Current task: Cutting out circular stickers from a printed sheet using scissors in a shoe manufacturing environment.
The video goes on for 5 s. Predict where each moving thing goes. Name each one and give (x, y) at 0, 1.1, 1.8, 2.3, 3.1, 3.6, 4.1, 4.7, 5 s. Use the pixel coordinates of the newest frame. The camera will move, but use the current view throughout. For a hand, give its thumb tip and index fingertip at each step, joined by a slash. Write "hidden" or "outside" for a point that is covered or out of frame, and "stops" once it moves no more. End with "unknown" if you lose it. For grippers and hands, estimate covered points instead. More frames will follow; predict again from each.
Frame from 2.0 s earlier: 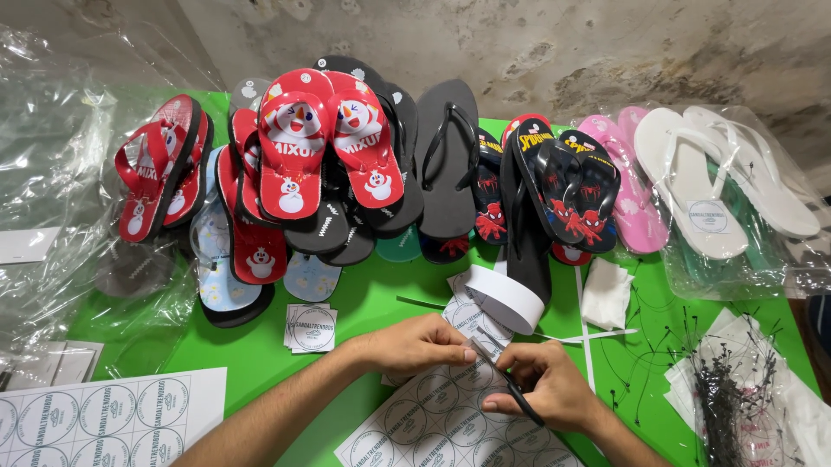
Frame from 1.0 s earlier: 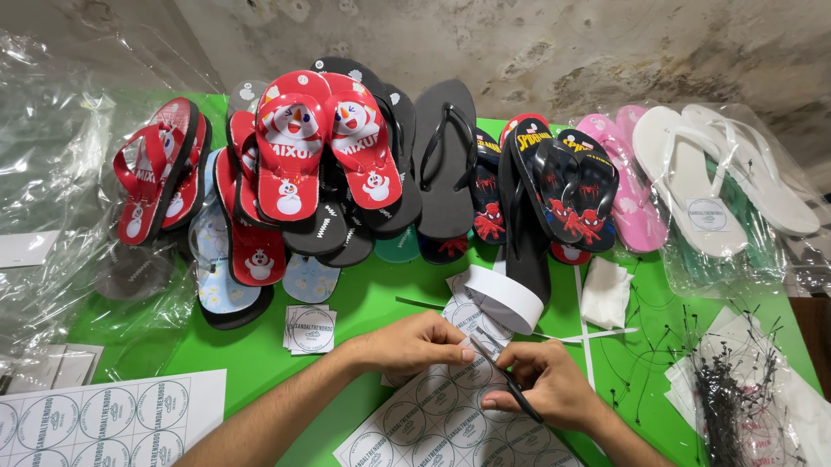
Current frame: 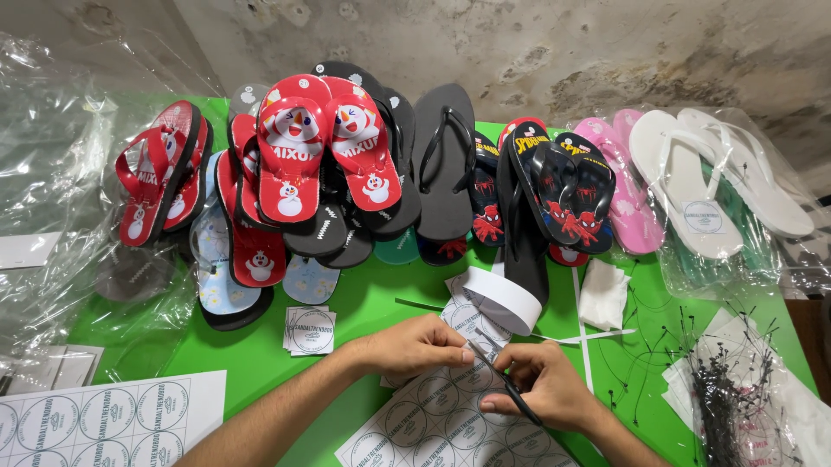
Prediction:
printed sheet of round stickers: (454, 432) (490, 359) (490, 285) (453, 255) (437, 259) (455, 259) (457, 257) (464, 268) (439, 261)
black-handled scissors: (504, 379) (602, 321) (617, 321) (618, 305) (614, 298) (614, 303) (618, 312) (621, 327) (589, 322)
left hand: (473, 360)/(432, 359) (480, 354)/(455, 355) (475, 415)/(449, 403) (424, 360)/(433, 365) (405, 330)/(382, 346) (401, 306)/(446, 321) (338, 324)/(411, 287) (397, 381)/(426, 317) (455, 416)/(466, 316)
right hand: (480, 408)/(504, 385) (568, 325)/(565, 285) (580, 308)/(598, 324) (584, 293)/(601, 288) (582, 287)/(598, 283) (576, 299)/(600, 288) (579, 305)/(601, 296) (584, 316)/(609, 307) (550, 319)/(566, 309)

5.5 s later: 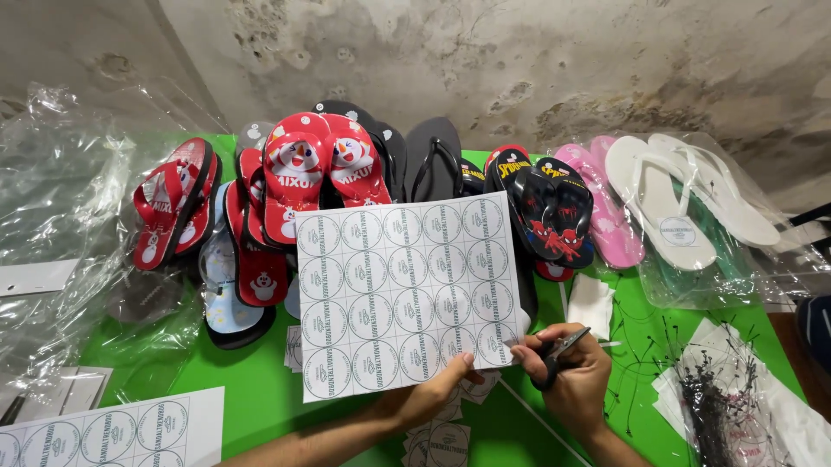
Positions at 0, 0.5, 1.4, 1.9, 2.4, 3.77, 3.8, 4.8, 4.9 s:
printed sheet of round stickers: (408, 296) (408, 312) (352, 299) (347, 303) (350, 304) (359, 307) stops
black-handled scissors: (554, 353) (544, 351) (514, 372) (506, 372) stops
left hand: (468, 355)/(483, 389) (461, 355)/(483, 372) (450, 334)/(480, 352) (447, 335)/(475, 345) (452, 340)/(477, 363) (462, 346)/(476, 379) stops
right hand: (519, 353)/(537, 340) (511, 352)/(528, 337) (484, 394)/(495, 377) (482, 392)/(491, 377) (480, 397)/(487, 380) (483, 395)/(486, 384) (483, 394)/(486, 384) (478, 394)/(492, 390) (478, 392)/(491, 390)

